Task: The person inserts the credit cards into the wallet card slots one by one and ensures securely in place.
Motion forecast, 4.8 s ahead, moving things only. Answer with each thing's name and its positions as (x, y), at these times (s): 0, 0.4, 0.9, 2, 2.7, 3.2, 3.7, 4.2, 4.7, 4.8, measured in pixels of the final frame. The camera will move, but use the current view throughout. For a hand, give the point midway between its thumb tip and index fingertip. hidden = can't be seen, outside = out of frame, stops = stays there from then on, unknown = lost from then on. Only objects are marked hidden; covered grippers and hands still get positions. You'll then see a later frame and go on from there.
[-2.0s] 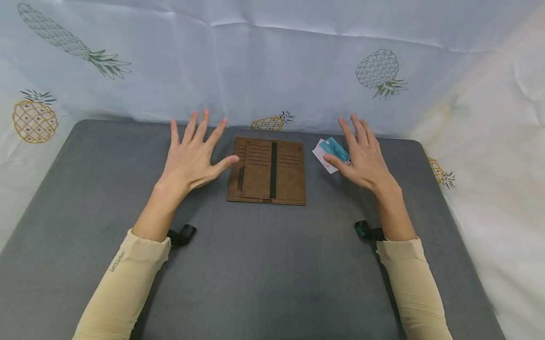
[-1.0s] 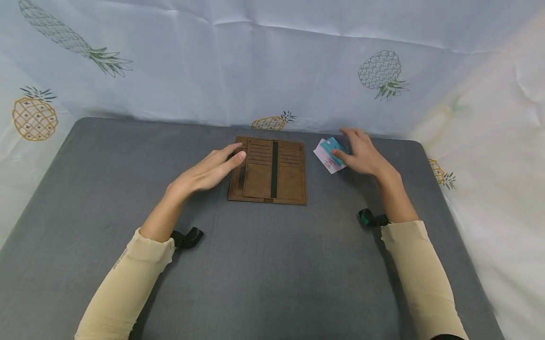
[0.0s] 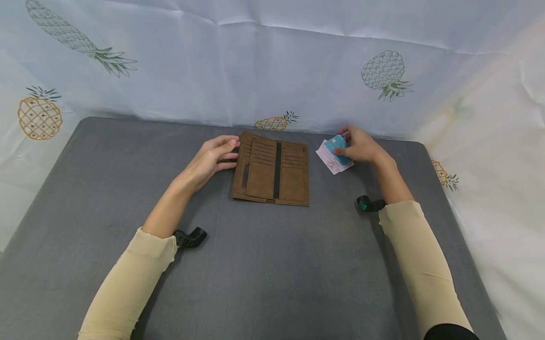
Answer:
blue credit card: (339, 149) (341, 148) (321, 143) (295, 154) (293, 161) (291, 166) stops
left hand: (235, 138) (237, 145) (237, 151) stops
right hand: (338, 141) (342, 134) (323, 129) (300, 145) (298, 160) (299, 166) (301, 161) (332, 146) (337, 149) (338, 149)

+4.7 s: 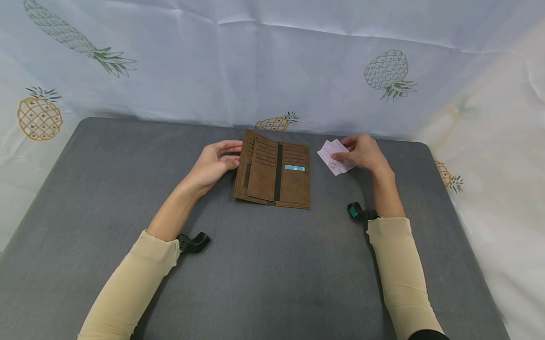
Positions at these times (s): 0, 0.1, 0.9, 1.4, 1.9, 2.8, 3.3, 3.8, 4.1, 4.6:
pink floral card: (339, 155) (340, 155) (345, 151) (335, 144) (301, 139) (267, 148) (267, 151) (266, 158) (266, 161) (264, 164)
right hand: (339, 149) (340, 150) (351, 143) (341, 129) (305, 124) (274, 136) (272, 142) (271, 154) (271, 159) (272, 165)

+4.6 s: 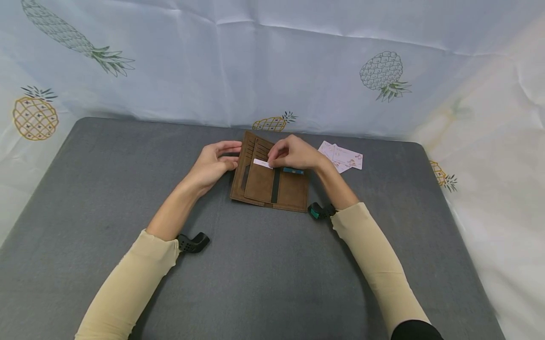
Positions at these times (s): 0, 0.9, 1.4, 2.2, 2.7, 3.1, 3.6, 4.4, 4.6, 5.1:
pink floral card: (347, 158) (347, 158) (347, 158) (337, 148) (295, 148) (293, 153) (294, 155) (293, 164) stops
right hand: (270, 165) (314, 141) (343, 150) (340, 134) (301, 137) (300, 141) (301, 146) (300, 162) stops

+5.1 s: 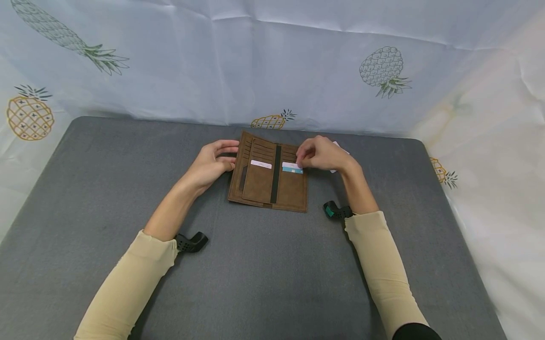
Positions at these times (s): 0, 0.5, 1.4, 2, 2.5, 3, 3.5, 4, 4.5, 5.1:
pink floral card: (338, 159) (338, 159) (338, 159) (338, 154) (340, 151) (308, 138) (273, 142) (264, 146) (263, 151) (262, 158)
right hand: (300, 164) (300, 164) (339, 142) (337, 147) (340, 138) (313, 125) (277, 131) (267, 135) (268, 140) (265, 153)

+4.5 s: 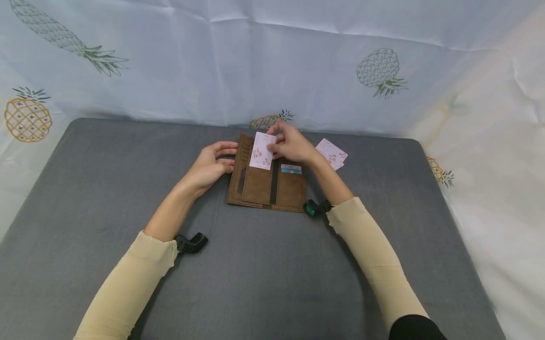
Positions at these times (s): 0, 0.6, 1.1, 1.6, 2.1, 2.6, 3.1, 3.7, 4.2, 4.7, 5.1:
pink floral card: (262, 151) (261, 159) (261, 163) stops
pink floral card: (332, 152) (332, 152) (332, 152) (332, 152) (332, 152) (332, 152) (332, 152) (329, 152) (329, 152) (333, 144) (311, 139)
right hand: (266, 141) (264, 154) (263, 160) (263, 162) (263, 160) (275, 151) (318, 136) (333, 146) (334, 146) (336, 135) (316, 128)

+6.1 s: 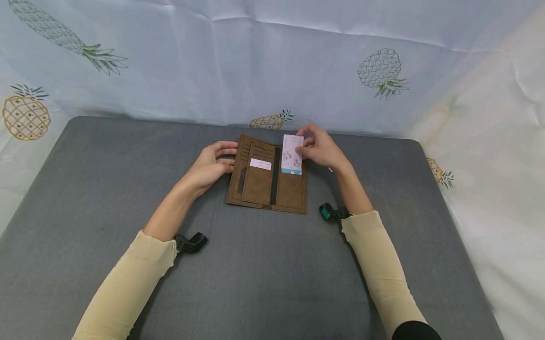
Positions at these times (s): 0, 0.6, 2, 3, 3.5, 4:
pink floral card: (292, 152) (292, 159) (291, 166) stops
right hand: (297, 141) (297, 151) (297, 163) (306, 150) (332, 144) (329, 151)

